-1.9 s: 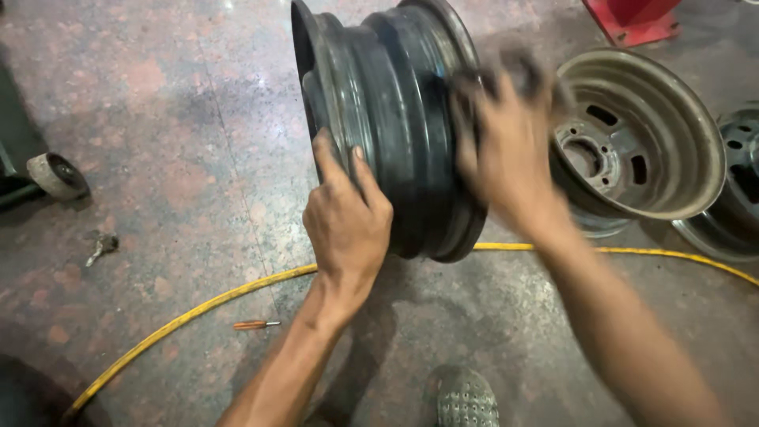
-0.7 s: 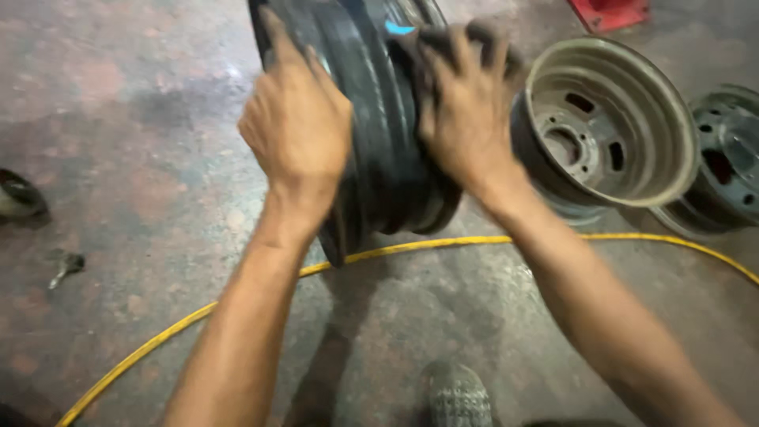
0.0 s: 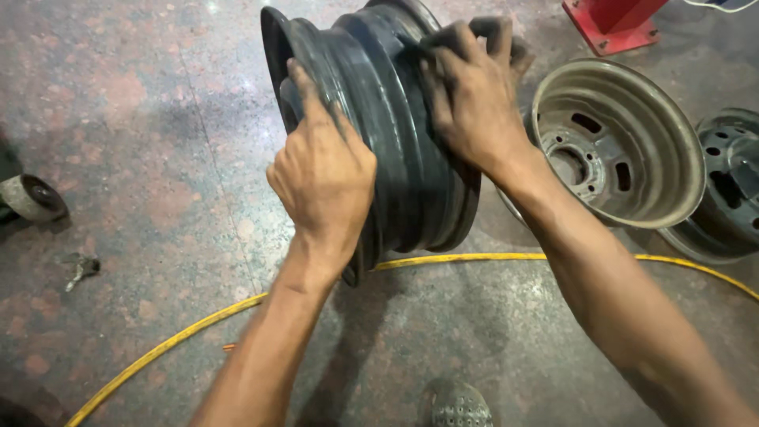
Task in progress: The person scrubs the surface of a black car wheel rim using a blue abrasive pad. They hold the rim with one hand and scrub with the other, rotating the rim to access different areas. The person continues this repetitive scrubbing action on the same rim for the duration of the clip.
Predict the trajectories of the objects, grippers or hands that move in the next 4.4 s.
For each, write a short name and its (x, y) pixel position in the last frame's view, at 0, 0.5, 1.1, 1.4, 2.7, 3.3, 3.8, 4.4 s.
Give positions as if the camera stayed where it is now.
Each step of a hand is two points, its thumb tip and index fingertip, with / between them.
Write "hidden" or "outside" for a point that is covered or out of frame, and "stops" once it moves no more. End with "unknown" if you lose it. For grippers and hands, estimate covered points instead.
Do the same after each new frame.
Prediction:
black steel wheel rim: (374, 133) (367, 132) (377, 138) (365, 140) (363, 123) stops
blue abrasive pad: (420, 51) (428, 118) (437, 121) (418, 92) (391, 29) (424, 148) (404, 53) (420, 122)
left hand: (340, 114)/(287, 63) (339, 138)/(288, 85) (340, 128)/(289, 74) (343, 151)/(289, 106) (309, 79)/(262, 25) (308, 56)/(263, 6) (305, 55)/(261, 8) (309, 46)/(261, 1)
right hand: (441, 101)/(428, 65) (440, 140)/(430, 109) (451, 171)/(443, 134) (434, 129)/(427, 98) (419, 84)/(413, 25) (442, 177)/(430, 130) (440, 117)/(421, 65) (430, 179)/(420, 122)

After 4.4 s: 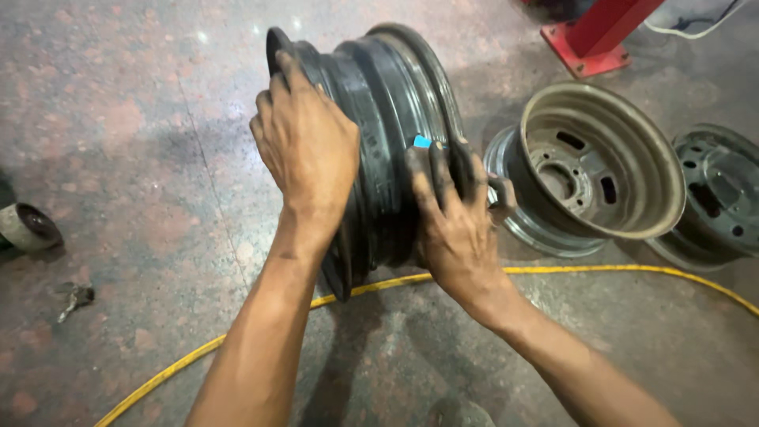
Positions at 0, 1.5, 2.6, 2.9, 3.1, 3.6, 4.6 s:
black steel wheel rim: (370, 154) (360, 146) (382, 159) (377, 157) (385, 166) (383, 161) (377, 151)
blue abrasive pad: (423, 153) (407, 74) (427, 110) (425, 128) (385, 48) (422, 74) (436, 135)
left hand: (320, 88)/(277, 49) (316, 81)/(274, 43) (339, 136)/(306, 131) (333, 126)/(292, 86) (337, 139)/(297, 107) (333, 115)/(290, 77) (324, 97)/(282, 58)
right hand: (434, 205)/(424, 153) (441, 126)/(425, 76) (455, 168)/(449, 109) (450, 185)/(444, 126) (408, 67)/(407, 38) (442, 125)/(443, 62) (451, 179)/(448, 140)

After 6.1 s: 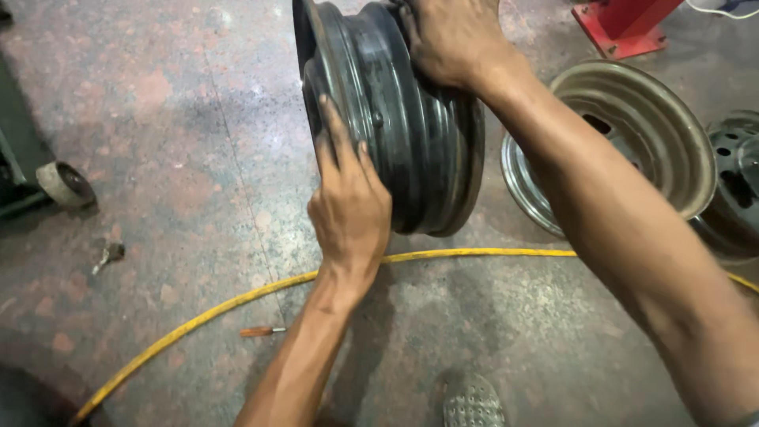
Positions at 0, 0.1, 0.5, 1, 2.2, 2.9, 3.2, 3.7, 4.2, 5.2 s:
black steel wheel rim: (389, 116) (386, 115) (397, 141) (400, 130) (397, 124) (391, 106) (392, 131) (393, 122) (392, 109) (391, 112)
blue abrasive pad: hidden hidden (421, 58) (451, 132) (425, 8) outside (442, 137) (413, 20) (444, 108) (453, 55)
left hand: (362, 149)/(323, 98) (356, 147)/(316, 93) (347, 126)/(295, 64) (352, 82)/(305, 14) (350, 71)/(301, 10) (364, 142)/(319, 86) (356, 117)/(309, 61) (355, 90)/(311, 39) (352, 72)/(307, 5) (355, 65)/outside

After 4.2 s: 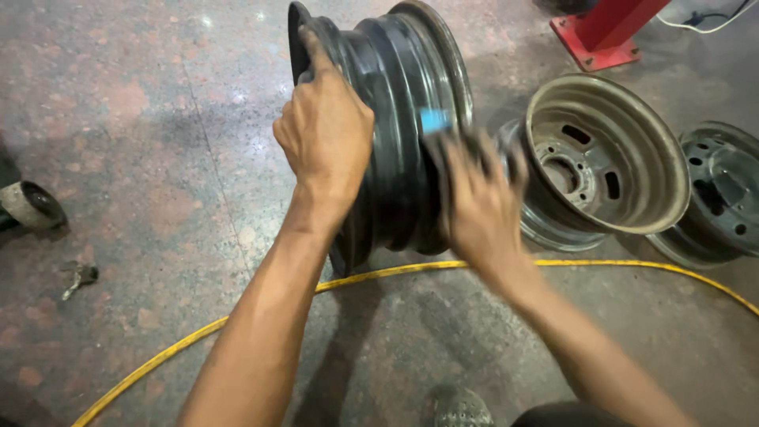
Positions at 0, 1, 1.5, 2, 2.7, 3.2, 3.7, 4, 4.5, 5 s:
blue abrasive pad: (436, 130) (444, 77) (447, 47) (455, 70) (423, 18) (425, 25) (446, 76) (418, 11) (429, 32) (456, 85)
left hand: (341, 92)/(294, 24) (344, 85)/(291, 18) (349, 102)/(293, 31) (352, 106)/(296, 36) (344, 115)/(289, 40) (345, 109)/(289, 30) (344, 101)/(291, 41) (341, 93)/(288, 31) (341, 100)/(297, 44) (350, 97)/(307, 43)
right hand: (446, 165)/(447, 118) (464, 143)/(454, 90) (431, 122)/(449, 70) (427, 129)/(450, 73) (400, 79)/(426, 27) (396, 96)/(431, 36) (402, 149)/(443, 74) (389, 64)/(420, 18) (391, 103)/(430, 45) (409, 156)/(452, 82)

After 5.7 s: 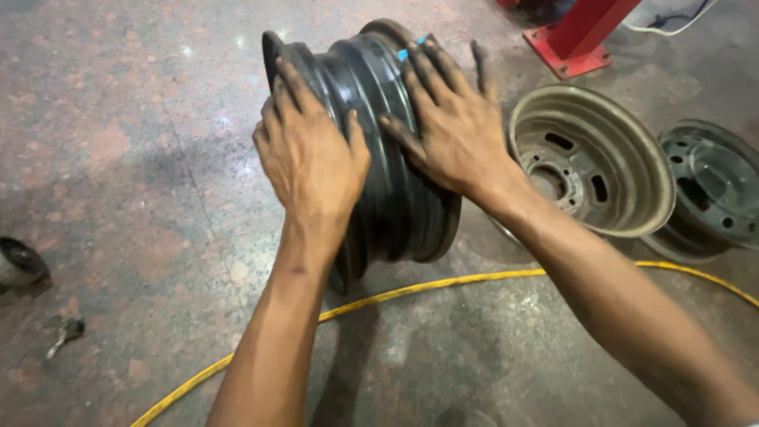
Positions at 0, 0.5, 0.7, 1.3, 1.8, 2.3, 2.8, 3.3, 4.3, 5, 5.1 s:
black steel wheel rim: (363, 148) (352, 147) (355, 147) (356, 160) (353, 151) (366, 146) (370, 166) (370, 169) (377, 169) stops
blue abrasive pad: (414, 53) (422, 100) (410, 64) (403, 63) (442, 128) (459, 116) (426, 63) (421, 61) (412, 56) (475, 185) (441, 98)
left hand: (351, 116)/(273, 60) (353, 131)/(275, 78) (366, 153)/(288, 104) (376, 182)/(301, 139) (365, 148)/(285, 99) (372, 137)/(289, 85) (394, 204)/(324, 163) (408, 226)/(342, 190) (400, 240)/(342, 208) (401, 251)/(348, 222) (407, 261)/(356, 239)
right hand: (391, 139)/(418, 80) (391, 176)/(423, 107) (385, 145)/(412, 81) (387, 139)/(407, 75) (414, 192)/(434, 132) (444, 123)/(448, 94) (427, 72)/(443, 39) unknown

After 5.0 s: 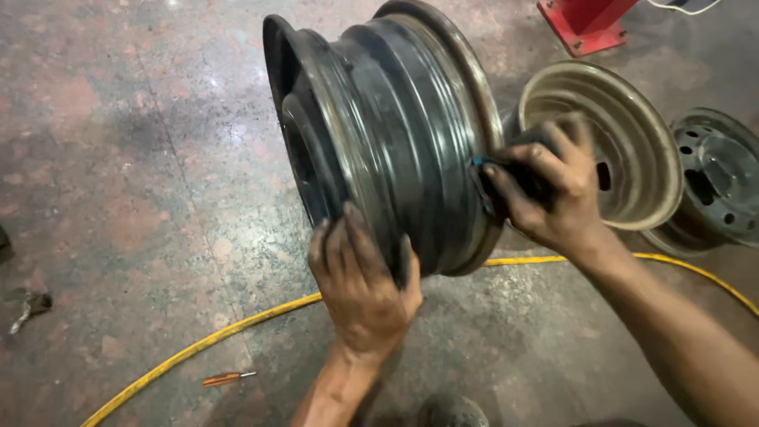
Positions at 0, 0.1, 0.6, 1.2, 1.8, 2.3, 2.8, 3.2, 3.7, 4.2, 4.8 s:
black steel wheel rim: (385, 142) (388, 146) (393, 154) (387, 153) (380, 150) (384, 170) (382, 145) (380, 130) (387, 128) (399, 122) (395, 127)
blue abrasive pad: (496, 178) (468, 74) (489, 97) (500, 115) (470, 54) (507, 170) (490, 122) (477, 86) (522, 134) stops
left hand: (407, 241)/(354, 210) (413, 253)/(362, 229) (420, 277)/(375, 263) (427, 270)/(373, 247) (429, 253)/(373, 225) (375, 174)/(304, 129) (351, 96)/(281, 48) (345, 66)/(277, 18) (471, 211)/(455, 144) (473, 39)/outside (487, 115)/(467, 47)
right hand: (485, 144)/(498, 136) (458, 82)/(471, 69) (477, 105)/(492, 87) (488, 115)/(503, 91) (458, 56)/(481, 27) (487, 157)/(504, 137) unknown

